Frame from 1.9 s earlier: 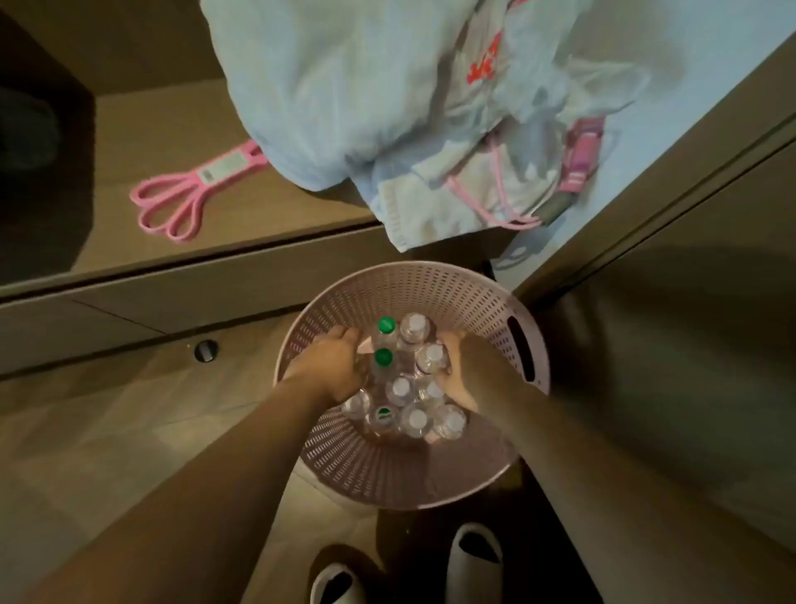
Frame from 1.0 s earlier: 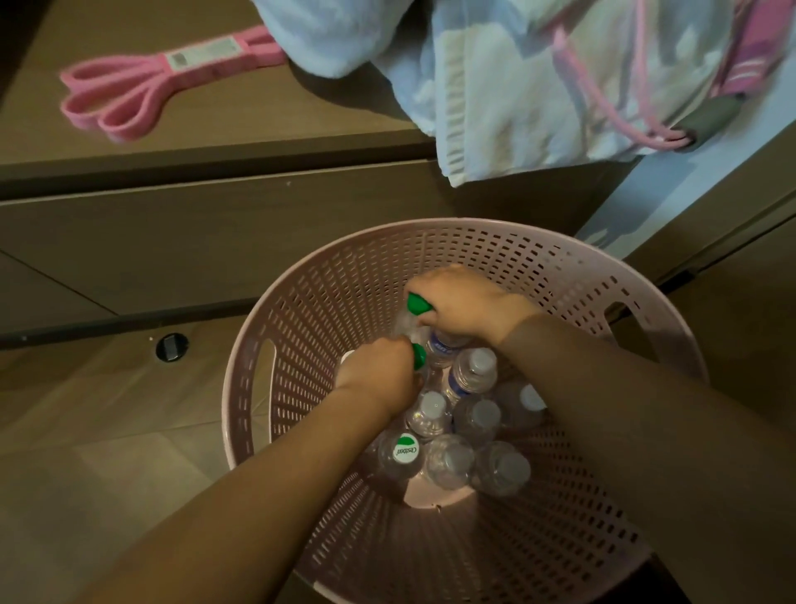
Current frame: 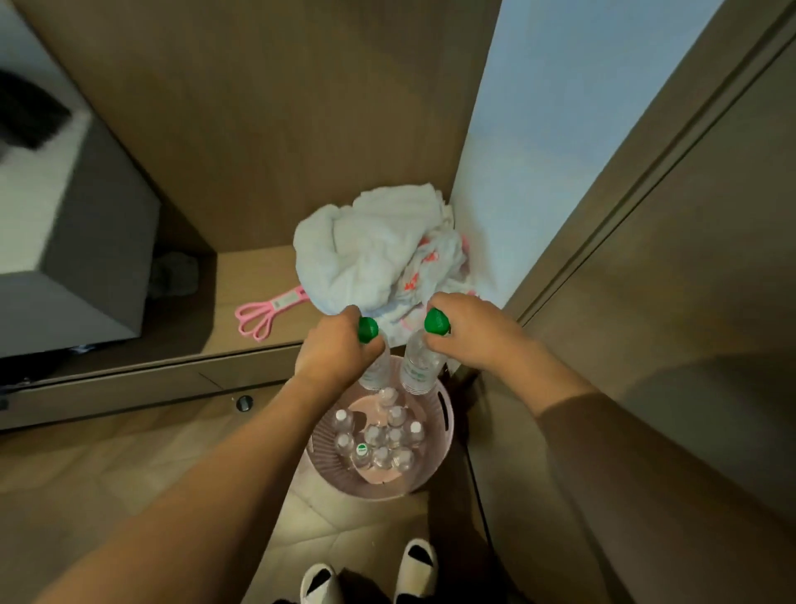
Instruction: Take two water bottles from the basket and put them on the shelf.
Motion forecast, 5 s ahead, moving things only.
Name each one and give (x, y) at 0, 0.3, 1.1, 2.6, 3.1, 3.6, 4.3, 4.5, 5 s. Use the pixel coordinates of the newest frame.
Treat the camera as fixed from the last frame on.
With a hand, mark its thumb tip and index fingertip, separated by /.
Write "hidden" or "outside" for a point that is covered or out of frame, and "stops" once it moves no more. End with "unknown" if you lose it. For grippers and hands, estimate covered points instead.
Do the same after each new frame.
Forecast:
clear water bottle with green cap: (374, 362) (350, 346) outside hidden hidden hidden hidden hidden hidden
clear water bottle with green cap: (423, 359) (434, 357) outside hidden hidden hidden hidden hidden hidden
left hand: (379, 333)/(359, 335) (337, 290)/(316, 297) outside unknown
right hand: (425, 339)/(434, 325) (428, 317)/(446, 307) outside unknown

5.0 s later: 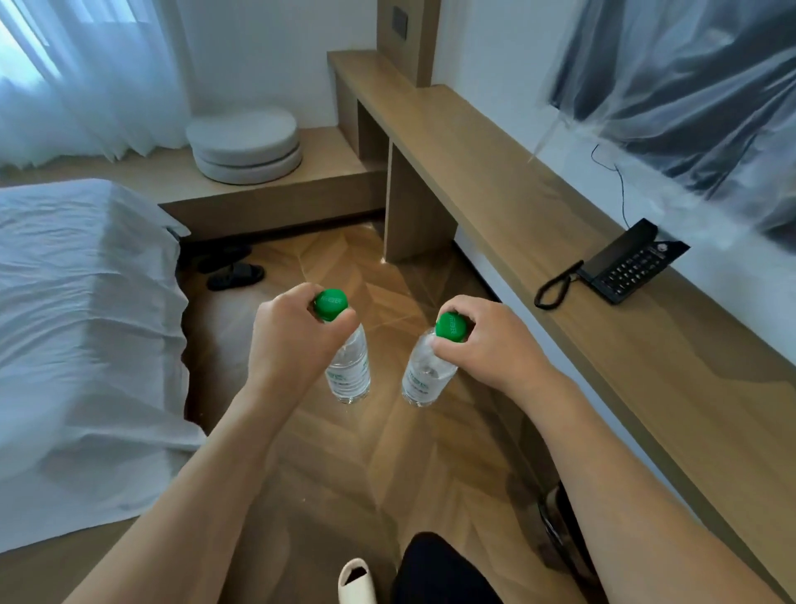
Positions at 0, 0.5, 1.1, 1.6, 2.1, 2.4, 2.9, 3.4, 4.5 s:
clear water bottle with green cap: (346, 355) (328, 224) (328, 131) (354, 94) (382, 74) (402, 67) (427, 73) (445, 71) (454, 81)
clear water bottle with green cap: (430, 364) (385, 215) (363, 112) (378, 77) (398, 52) (412, 42) (439, 52) (449, 53) (459, 54)
left hand: (348, 309)/(338, 313) (327, 160)/(320, 162) (326, 66)/(321, 68) (354, 35)/(351, 37) (384, 20)/(379, 23) (404, 16)/(401, 18) (430, 24)/(426, 25) (449, 27)/(446, 27) (458, 36)/(455, 39)
right hand: (435, 342)/(440, 333) (382, 193)/(387, 190) (362, 95)/(367, 93) (378, 63)/(382, 61) (400, 40)/(403, 39) (416, 34)/(418, 31) (440, 41)/(443, 41) (452, 44)/(455, 44) (460, 45)/(464, 45)

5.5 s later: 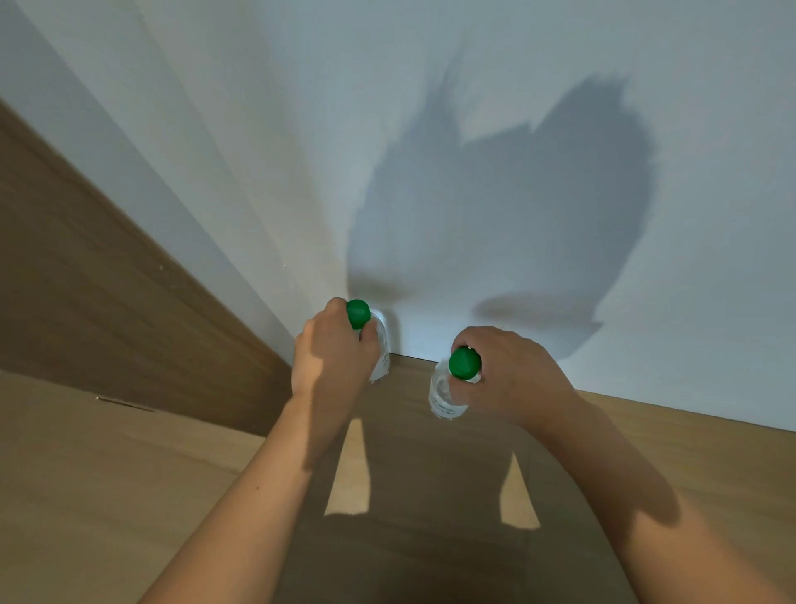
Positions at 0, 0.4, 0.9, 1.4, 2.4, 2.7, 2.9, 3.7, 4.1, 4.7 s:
clear water bottle with green cap: (376, 345) (371, 345) (352, 319) (352, 319) hidden hidden hidden hidden hidden hidden
clear water bottle with green cap: (450, 386) (465, 400) (478, 418) (478, 418) hidden hidden hidden hidden hidden hidden
left hand: (364, 315)/(348, 321) (365, 323)/(340, 307) (480, 380)/(460, 331) outside unknown
right hand: (453, 378)/(460, 365) (466, 392)/(475, 376) (595, 455)/(602, 379) outside unknown

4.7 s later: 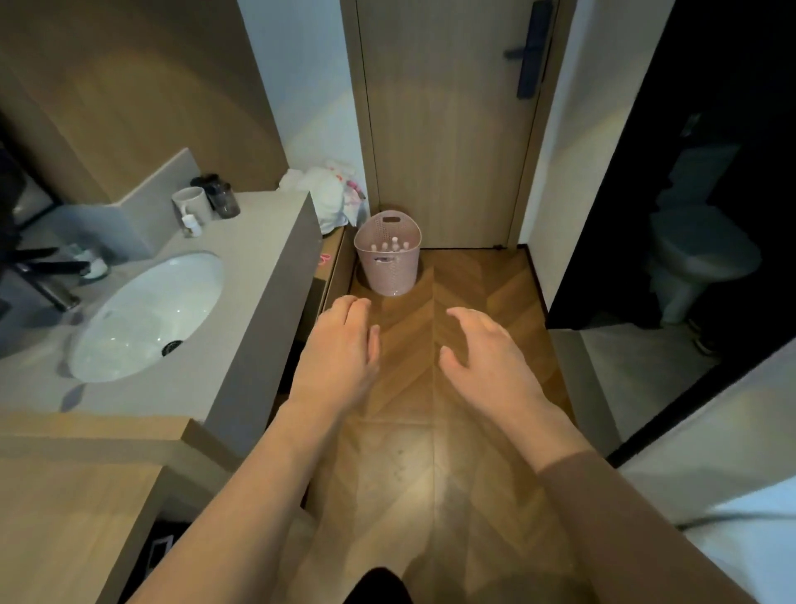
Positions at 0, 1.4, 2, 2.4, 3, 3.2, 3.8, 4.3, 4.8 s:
white-capped water bottle with red label: hidden hidden (380, 270) (380, 270) (380, 270) (380, 270) (380, 270) (373, 209) (373, 117)
white-capped water bottle with blue label: hidden hidden (392, 255) (392, 255) (392, 255) (392, 255) (391, 260) (385, 200) (383, 102)
left hand: (371, 327)/(364, 306) (402, 116)/(399, 115) (375, 146)/(371, 146) (381, 223)/(376, 222) (384, 248)/(381, 247) (381, 255)/(378, 257) (383, 267)/(377, 268) (375, 207)/(367, 205) (365, 106)/(356, 112)
right hand: (444, 345)/(448, 305) (433, 119)/(431, 111) (400, 148)/(395, 145) (395, 223)/(390, 222) (394, 239)/(394, 235) (390, 243)/(385, 242) (389, 257)/(384, 258) (382, 198)/(381, 196) (374, 101)/(375, 96)

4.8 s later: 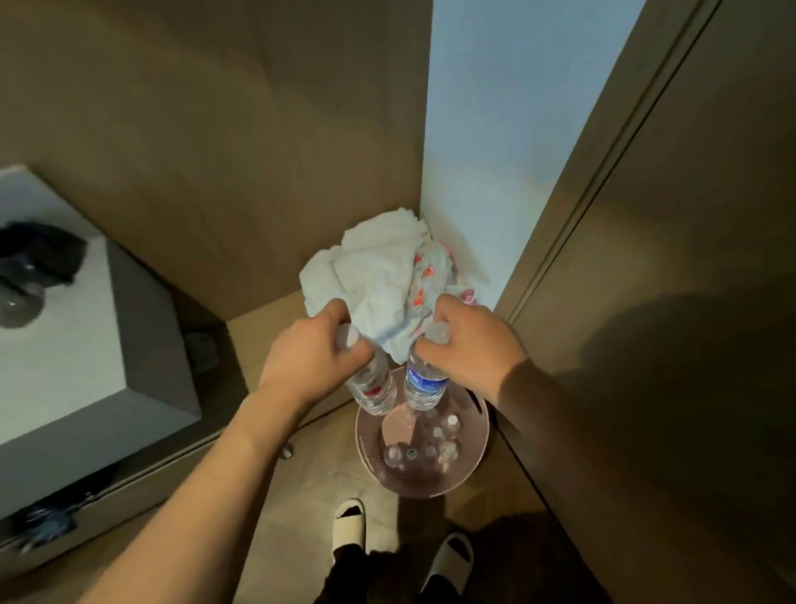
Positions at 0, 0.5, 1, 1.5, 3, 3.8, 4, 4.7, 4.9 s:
white-capped water bottle with red label: (368, 377) (193, 423) outside outside hidden hidden hidden hidden hidden
white-capped water bottle with blue label: (427, 374) (273, 399) outside outside hidden hidden hidden hidden hidden
left hand: (372, 339)/(354, 322) (202, 379)/(168, 379) outside outside unknown
right hand: (418, 339)/(440, 329) (263, 364)/(288, 346) outside outside unknown

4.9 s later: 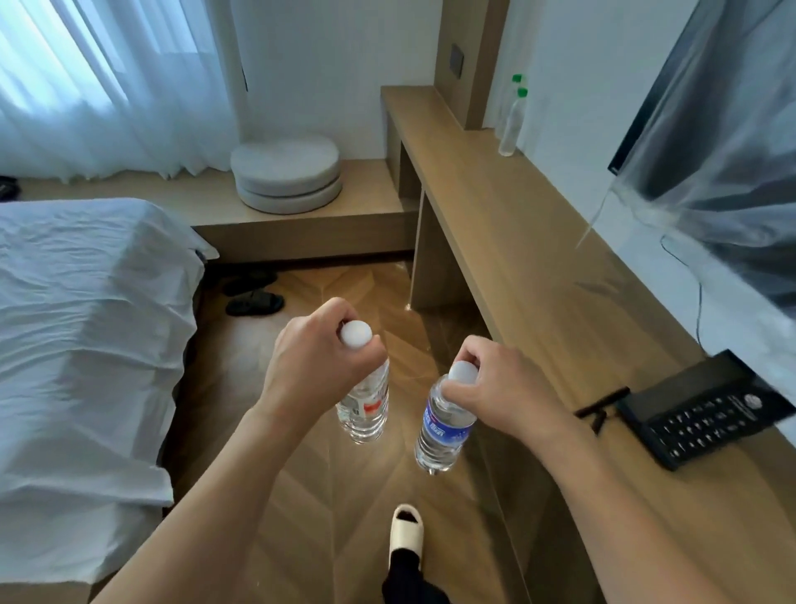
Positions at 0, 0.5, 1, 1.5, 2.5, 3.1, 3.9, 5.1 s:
white-capped water bottle with red label: (362, 390) (384, 182) (392, 94) (413, 58) (432, 75) (432, 68) hidden hidden
white-capped water bottle with blue label: (446, 421) (436, 214) (425, 124) (441, 86) (448, 75) (451, 69) hidden hidden
left hand: (377, 340)/(356, 338) (391, 172)/(380, 169) (401, 102)/(394, 98) (422, 68)/(416, 65) (439, 86)/(438, 84) (482, 79)/(488, 78) (407, 199)/(426, 203) unknown
right hand: (438, 387)/(460, 377) (435, 206)/(449, 203) (435, 128)/(443, 127) (447, 93)/(453, 92) (453, 84)/(458, 83) (487, 82)/(507, 80) (351, 207)/(362, 221) unknown

